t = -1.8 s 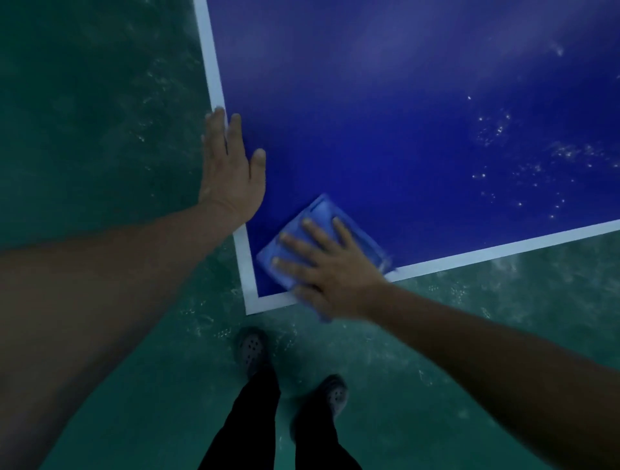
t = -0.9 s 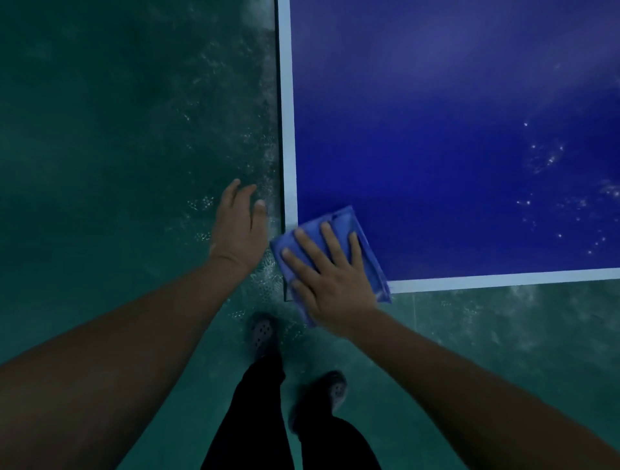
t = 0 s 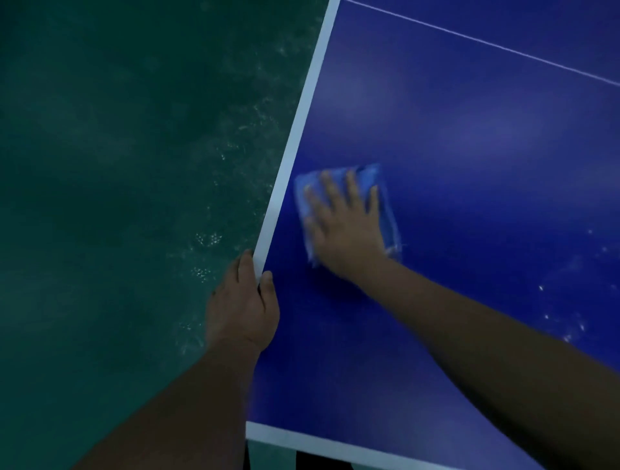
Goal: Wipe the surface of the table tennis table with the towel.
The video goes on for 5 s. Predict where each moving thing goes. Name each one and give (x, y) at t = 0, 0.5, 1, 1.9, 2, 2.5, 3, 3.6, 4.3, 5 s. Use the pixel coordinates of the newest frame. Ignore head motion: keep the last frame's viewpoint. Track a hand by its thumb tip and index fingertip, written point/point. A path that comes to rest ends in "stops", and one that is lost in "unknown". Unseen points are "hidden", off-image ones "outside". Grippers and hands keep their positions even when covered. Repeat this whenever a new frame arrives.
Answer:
folded blue towel: (347, 216) (421, 140) (366, 119) (303, 265) (290, 302) (313, 397) (461, 403) (500, 438) outside outside
left hand: (266, 273)/(248, 255) (262, 273)/(247, 255) (265, 276)/(245, 254) (235, 283)/(234, 260) (216, 314)/(218, 292) (252, 395)/(240, 347) (327, 416)/(324, 365) (427, 434)/(407, 368) (423, 418)/(408, 365) (421, 416)/(409, 364)
right hand: (310, 217)/(310, 187) (394, 126)/(405, 105) (333, 115)/(333, 92) (265, 283)/(256, 249) (250, 323)/(241, 288) (271, 411)/(271, 366) (436, 371)/(458, 343) (465, 420)/(473, 379) (607, 463)/(613, 426) (579, 440)/(594, 415)

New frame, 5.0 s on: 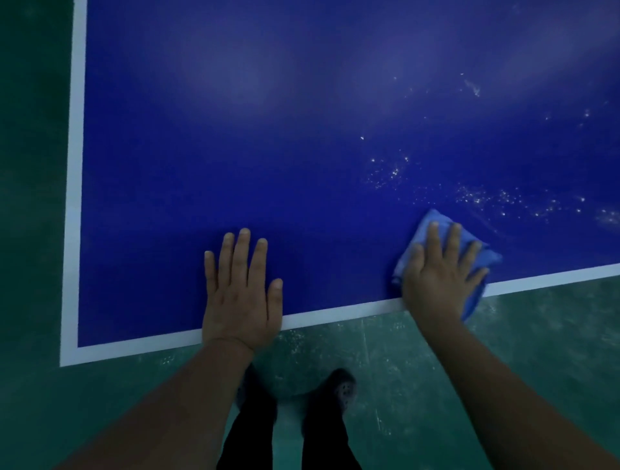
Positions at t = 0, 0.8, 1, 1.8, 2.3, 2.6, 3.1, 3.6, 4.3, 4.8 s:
folded blue towel: (447, 265) (316, 184) (335, 149) (498, 264) (468, 253) (474, 251) (489, 254) (407, 194) (413, 8) (420, 5)
left hand: (273, 276)/(255, 239) (272, 278)/(247, 241) (272, 278)/(249, 240) (274, 278)/(258, 248) (277, 280)/(257, 249) (278, 280)/(257, 248) (280, 279)/(256, 248) (309, 198)/(291, 184) (325, 138)/(308, 122) (325, 137)/(306, 122)
right hand: (421, 247)/(436, 227) (287, 168)/(300, 141) (310, 130)/(323, 107) (477, 246)/(491, 229) (439, 243)/(442, 215) (449, 231)/(465, 211) (459, 244)/(464, 217) (374, 196)/(368, 170) (392, 0)/outside (395, 1)/outside

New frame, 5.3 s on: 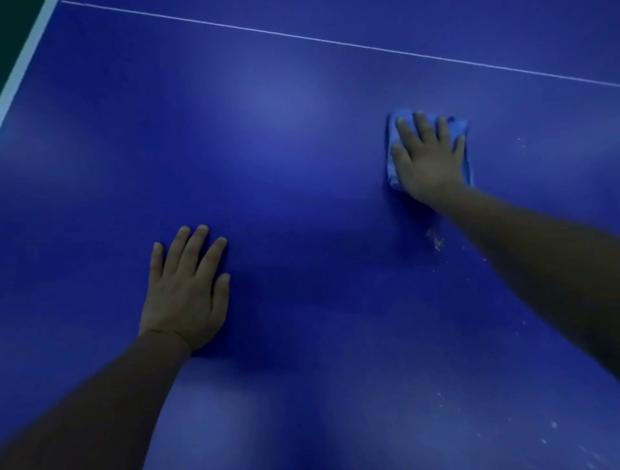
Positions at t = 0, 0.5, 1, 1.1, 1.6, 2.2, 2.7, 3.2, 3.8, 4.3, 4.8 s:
folded blue towel: (429, 152) (453, 176) (432, 245) (453, 232) (452, 268) (446, 346) outside (546, 468) (456, 457) (442, 295) (412, 126)
left hand: (223, 273)/(214, 241) (223, 273)/(212, 239) (232, 316)/(222, 280) (241, 356)/(234, 317) (233, 456)/(225, 402) (232, 460)/(226, 403) (231, 464)/(225, 402) (229, 462)/(223, 402) (235, 463)/(225, 403) (324, 323)/(311, 285) (356, 214)/(333, 190)
right hand: (397, 143)/(404, 117) (422, 170)/(426, 142) (398, 245)/(392, 214) (418, 226)/(422, 195) (417, 262)/(419, 227) (408, 330)/(421, 293) (515, 462)/(537, 426) (517, 437)/(540, 406) (408, 449)/(411, 395) (402, 291)/(401, 254) (381, 122)/(380, 97)

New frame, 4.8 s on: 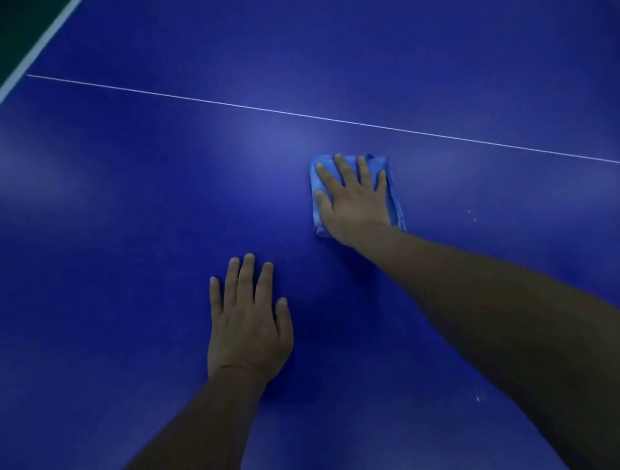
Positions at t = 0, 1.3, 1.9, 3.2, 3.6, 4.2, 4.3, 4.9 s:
folded blue towel: (356, 196) (428, 172) (433, 193) (388, 166) (430, 199) (480, 216) (468, 255) (460, 441)
left hand: (279, 296)/(264, 265) (277, 302)/(260, 271) (279, 302)/(259, 273) (275, 297)/(259, 268) (275, 296)/(260, 267) (278, 297)/(261, 266) (280, 298)/(261, 266) (246, 449)/(227, 394)
right hand: (321, 192)/(324, 166) (404, 153)/(417, 136) (400, 186)/(404, 163) (357, 182)/(348, 158) (408, 206)/(391, 183) (448, 211)/(447, 184) (432, 255)/(428, 224) (413, 440)/(405, 388)

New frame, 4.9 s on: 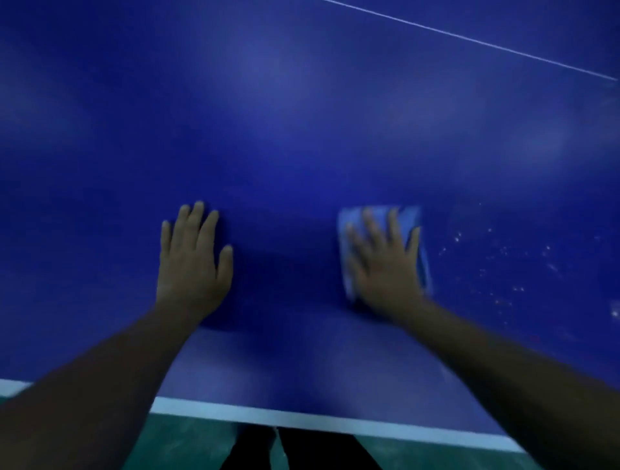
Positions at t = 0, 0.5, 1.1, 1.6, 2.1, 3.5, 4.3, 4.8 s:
folded blue towel: (385, 253) (352, 278) (272, 242) (352, 250) (386, 256) (352, 324) (275, 365) (223, 287)
left hand: (226, 246)/(210, 216) (210, 306)/(196, 272) (206, 303)/(197, 273) (207, 306)/(197, 274) (208, 304)/(197, 269) (137, 355)/(129, 314) (137, 351)/(131, 315) (133, 351)/(130, 316)
right hand: (351, 253)/(351, 223) (318, 286)/(312, 253) (256, 270)/(228, 255) (323, 257)/(317, 225) (353, 248)/(364, 218) (320, 305)/(333, 274) (264, 399)/(235, 384) (197, 308)/(176, 282)

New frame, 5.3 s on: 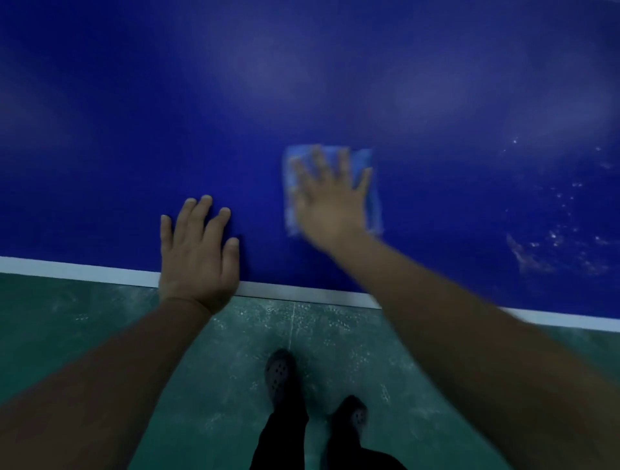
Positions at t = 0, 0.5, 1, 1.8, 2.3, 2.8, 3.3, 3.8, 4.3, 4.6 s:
folded blue towel: (331, 192) (487, 273) (544, 292) (566, 286) (576, 294) (505, 249) (501, 107) (502, 68) (450, 6) outside
left hand: (230, 237)/(220, 214) (359, 282)/(353, 249) (397, 278)/(382, 240) (396, 276)/(380, 239) (396, 277)/(380, 240) (402, 269)/(380, 241) (446, 106)/(427, 88) (449, 78)/(430, 65) (444, 87)/(426, 72) (443, 88)/(425, 71)
right hand: (296, 183)/(298, 152) (462, 251)/(480, 229) (526, 265)/(546, 251) (542, 266)/(558, 246) (546, 278)/(564, 255) (472, 244)/(469, 215) (476, 99)/(471, 81) (476, 67)/(471, 48) outside outside

